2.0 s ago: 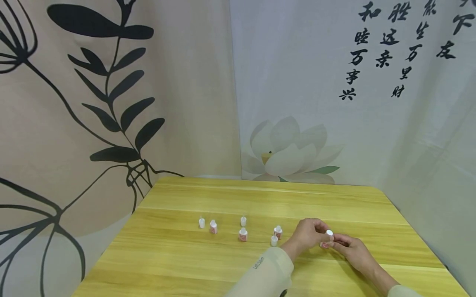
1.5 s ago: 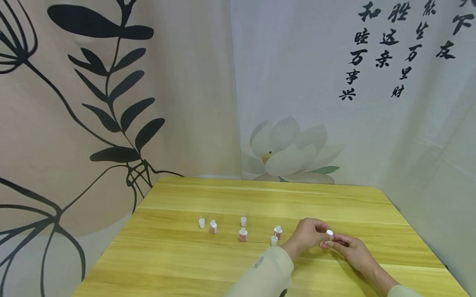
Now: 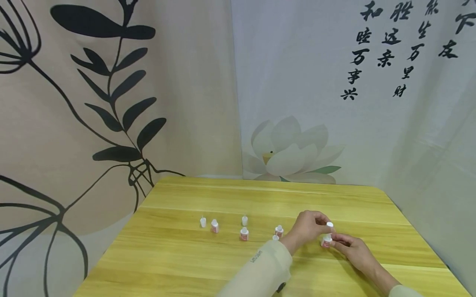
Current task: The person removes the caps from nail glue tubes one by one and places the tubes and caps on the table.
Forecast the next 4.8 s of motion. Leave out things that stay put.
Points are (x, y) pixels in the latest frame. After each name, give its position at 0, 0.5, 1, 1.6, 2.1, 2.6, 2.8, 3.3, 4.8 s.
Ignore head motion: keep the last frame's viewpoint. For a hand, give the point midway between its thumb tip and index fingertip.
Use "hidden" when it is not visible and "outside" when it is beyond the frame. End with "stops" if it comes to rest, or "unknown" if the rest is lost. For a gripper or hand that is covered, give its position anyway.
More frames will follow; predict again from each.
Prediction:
white nail glue brush cap: (329, 226) (326, 224) (323, 224) (321, 223) (318, 220) stops
left hand: (327, 228) (324, 226) (320, 226) (317, 224) (315, 219) (316, 221) stops

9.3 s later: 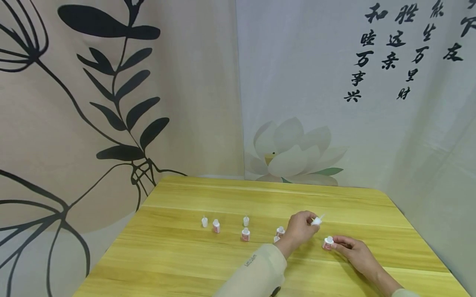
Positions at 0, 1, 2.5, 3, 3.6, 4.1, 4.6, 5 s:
white nail glue brush cap: (317, 221) (319, 233) (316, 246) stops
left hand: (314, 222) (315, 236) (312, 250) stops

